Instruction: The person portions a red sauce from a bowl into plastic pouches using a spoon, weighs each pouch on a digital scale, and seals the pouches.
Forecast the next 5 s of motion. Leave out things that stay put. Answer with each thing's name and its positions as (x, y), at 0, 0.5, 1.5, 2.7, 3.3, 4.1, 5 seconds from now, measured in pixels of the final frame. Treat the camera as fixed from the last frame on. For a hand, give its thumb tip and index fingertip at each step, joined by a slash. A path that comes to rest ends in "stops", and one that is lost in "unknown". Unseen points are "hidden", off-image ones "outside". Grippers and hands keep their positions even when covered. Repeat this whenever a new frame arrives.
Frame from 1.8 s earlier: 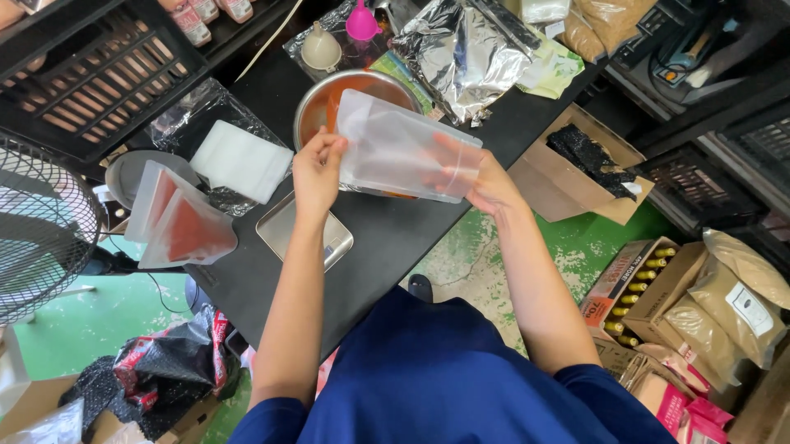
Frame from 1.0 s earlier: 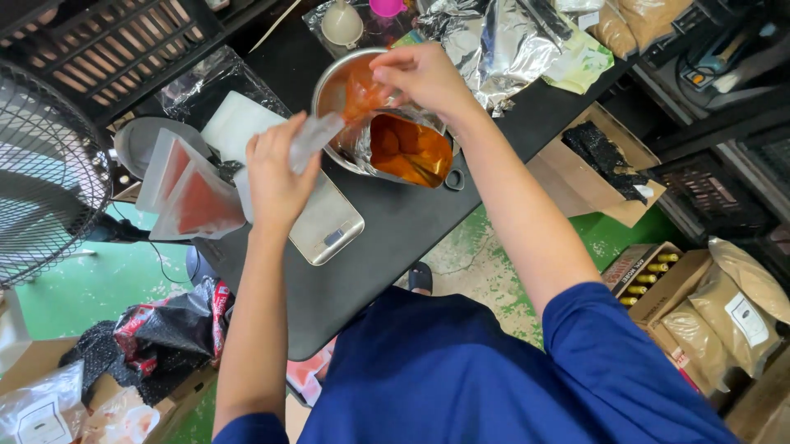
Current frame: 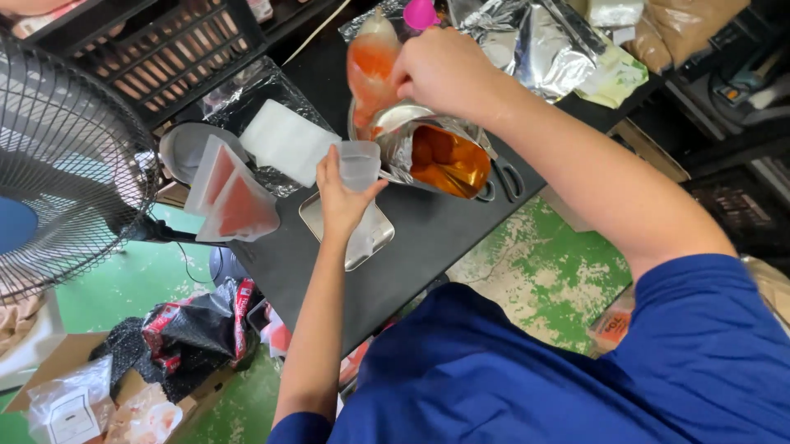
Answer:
translucent plastic pouch: (360, 187) (370, 214) (359, 226) (359, 232) (361, 248) (377, 232) (368, 232)
red-stained clear funnel: (373, 72) (365, 148) (350, 168) (349, 178) (369, 200) (383, 184) (376, 187)
long metal spoon: (454, 180) (456, 181) (444, 166) (443, 163) (466, 171) (440, 212) (451, 212)
open foil bag of red powder: (438, 154) (438, 154) (435, 155) (418, 167) (419, 165) (432, 175) (432, 175)
left hand: (387, 186)/(332, 147) (397, 198)/(339, 162) (385, 217)/(327, 184) (385, 224)/(323, 193) (384, 246)/(332, 211) (407, 227)/(348, 191) (392, 219)/(339, 194)
right hand: (398, 94)/(399, 96) (467, 182)/(478, 187) (443, 170)/(447, 175) (460, 158)/(463, 164) (518, 168)/(525, 174) (486, 218)/(496, 224) (513, 248)/(519, 263)

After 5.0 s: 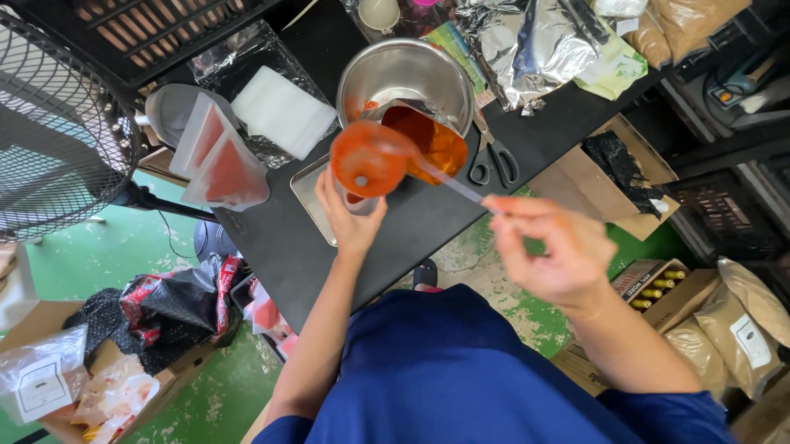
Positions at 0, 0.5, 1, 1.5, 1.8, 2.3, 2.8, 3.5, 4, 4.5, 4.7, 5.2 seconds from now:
translucent plastic pouch: (358, 205) (340, 209) (337, 211) (333, 219) (332, 228) (351, 231) (352, 219) (329, 204) (340, 197) (347, 195) (351, 199) (375, 204)
red-stained clear funnel: (368, 159) (339, 163) (334, 165) (325, 175) (331, 183) (363, 187) (358, 172) (318, 160) (328, 154) (340, 150) (351, 155) (392, 159)
long metal spoon: (442, 176) (430, 138) (413, 143) (410, 144) (428, 153) (439, 158) (412, 197) (431, 168) (453, 139) (453, 137) (461, 141) (500, 147)
open foil bag of red powder: (426, 141) (411, 137) (395, 144) (394, 146) (396, 143) (402, 142) (402, 142) (397, 145) (426, 134) (423, 143) (431, 137) (437, 134)
left hand: (382, 194)/(330, 164) (363, 198)/(306, 170) (359, 197)/(300, 175) (352, 205)/(291, 185) (352, 219)/(293, 192) (375, 227)/(325, 189) (380, 193)/(317, 165) (350, 190)/(288, 172) (355, 188)/(295, 169) (357, 191)/(297, 169) (360, 203)/(305, 173) (385, 208)/(341, 166)
right hand: (502, 216)/(507, 232) (428, 145)/(433, 160) (425, 145)/(427, 155) (445, 142)/(448, 149) (477, 153)/(483, 160) (501, 158)/(512, 170) (452, 224)/(462, 239) (448, 173)/(455, 188) (466, 135)/(472, 148) (475, 135)/(478, 140) (501, 143)/(506, 149) (563, 148)/(572, 158)

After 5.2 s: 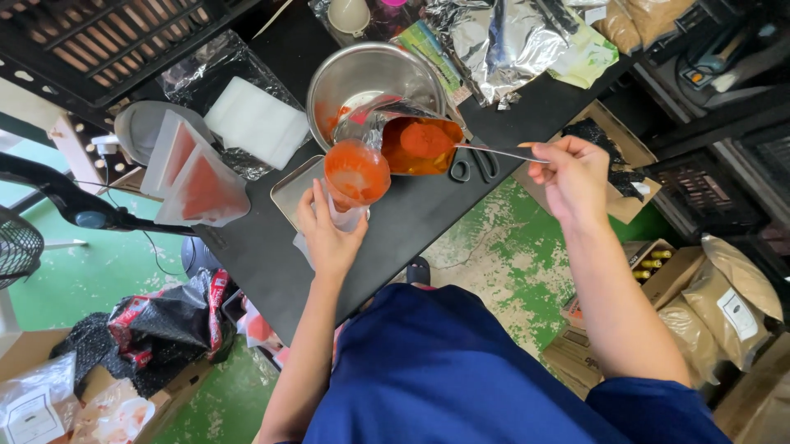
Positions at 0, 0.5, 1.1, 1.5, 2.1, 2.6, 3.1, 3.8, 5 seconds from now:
translucent plastic pouch: (343, 218) (347, 207) (308, 216) (313, 210) (327, 203) (327, 203) (327, 203) (327, 203) (312, 201)
red-stained clear funnel: (357, 173) (352, 160) (298, 177) (291, 174) (295, 172) (295, 172) (295, 172) (295, 172) (291, 163)
long metal spoon: (472, 148) (401, 179) (350, 202) (411, 150) (425, 140) (431, 138) (475, 136) (443, 117) (382, 173)
open foil bag of red powder: (407, 139) (405, 145) (405, 145) (405, 145) (399, 145) (413, 130) (419, 121) (425, 127) (425, 127)
left hand: (363, 216)/(315, 178) (378, 196)/(317, 160) (348, 191)/(273, 176) (348, 196)/(269, 181) (351, 166)/(333, 177) (362, 160)/(348, 164) (385, 172)/(365, 167) (373, 176)/(276, 152) (330, 186)/(240, 187)
right hand: (533, 146)/(542, 155) (450, 192)/(457, 206) (383, 221)/(398, 237) (485, 187)/(487, 210) (427, 135)/(433, 145) (447, 132)/(449, 138) (522, 139)/(529, 146) (515, 104)/(529, 115) (439, 198)/(442, 215)

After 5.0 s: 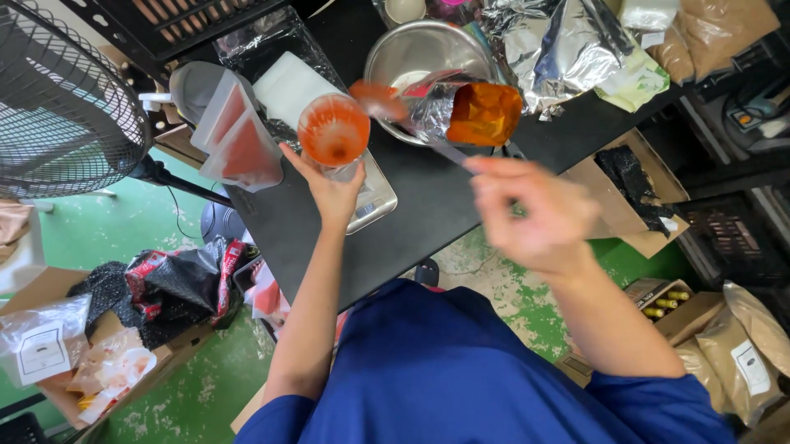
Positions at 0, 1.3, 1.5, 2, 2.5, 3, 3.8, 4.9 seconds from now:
long metal spoon: (432, 142) (482, 124) (502, 132) (542, 128) (447, 102) (374, 135) (557, 118) (456, 124)
open foil bag of red powder: (470, 112) (467, 109) (471, 111) (469, 108) (469, 108) (469, 108) (469, 108) (446, 122)
left hand: (364, 163)/(279, 149) (403, 144)/(381, 142) (403, 160)/(389, 152) (421, 185)/(416, 159) (369, 157)/(269, 112) (350, 158)/(242, 87) (348, 155)/(242, 87) (346, 169)/(240, 98)
right hand: (485, 174)/(484, 192) (511, 125)/(516, 132) (541, 136)/(546, 145) (605, 132)/(614, 143) (515, 89)/(542, 107) (416, 142)/(418, 148) (615, 122)/(610, 129) (477, 118)/(478, 123)

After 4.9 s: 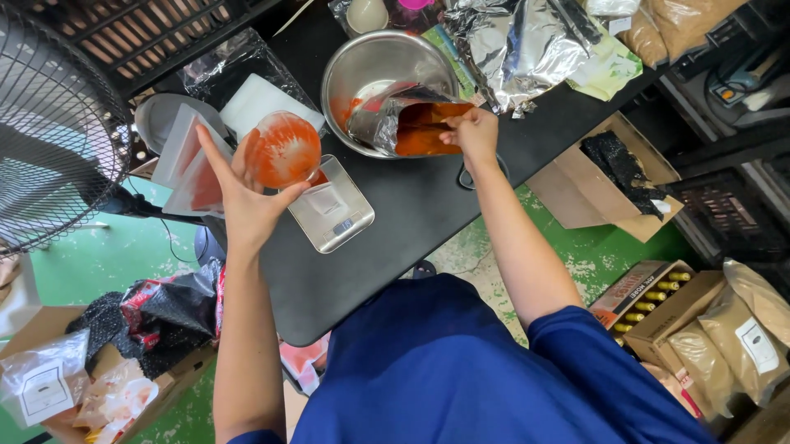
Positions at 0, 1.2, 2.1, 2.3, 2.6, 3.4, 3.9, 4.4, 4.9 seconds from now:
long metal spoon: (430, 126) (392, 117) (323, 182) (323, 188) (329, 178) (439, 115) (434, 125) (479, 135) (424, 100)
open foil bag of red powder: (417, 126) (405, 137) (405, 137) (405, 137) (405, 137) (417, 121) (414, 126) (416, 124) (406, 130)
left hand: (314, 186)/(194, 127) (331, 178)/(222, 116) (324, 187)/(213, 124) (323, 188)/(210, 125) (320, 188)/(205, 126) (317, 183)/(202, 132) (311, 183)/(185, 132) (315, 185)/(197, 134) (324, 178)/(209, 128)
right hand: (450, 118)/(452, 123) (468, 91)/(488, 109) (364, 190)/(374, 205) (364, 196)/(375, 212) (373, 184)/(379, 196) (455, 112)/(455, 118) (458, 117)/(463, 123) (534, 136)/(543, 145) (506, 81)/(533, 102)

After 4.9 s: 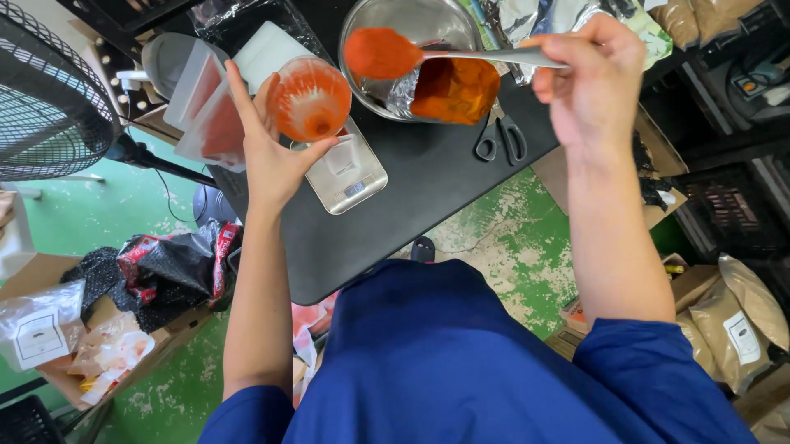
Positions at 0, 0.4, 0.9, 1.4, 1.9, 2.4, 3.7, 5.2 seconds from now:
translucent plastic pouch: (341, 154) (341, 154) (341, 154) (341, 154) (341, 154) (341, 154) (325, 124) (331, 127)
red-stained clear funnel: (309, 100) (305, 102) (307, 102) (305, 98) (295, 100) (270, 72) (394, 20) (394, 20)
long metal spoon: (454, 54) (364, 114) (353, 128) (370, 107) (546, 74) (543, 97) (485, 97) (423, 117)
left hand: (340, 133)/(225, 66) (340, 136)/(226, 64) (341, 139)/(228, 62) (340, 133)/(226, 62) (331, 134)/(209, 70) (290, 114)/(172, 49) (301, 128)/(295, 150) (317, 120)/(313, 137)
right hand: (543, 40)/(571, 63) (412, 105)/(424, 124) (391, 140)/(407, 150) (425, 120)/(430, 136) (645, 75)/(663, 99) (628, 103)/(642, 121) (588, 58)/(565, 74) (474, 94)/(459, 116)

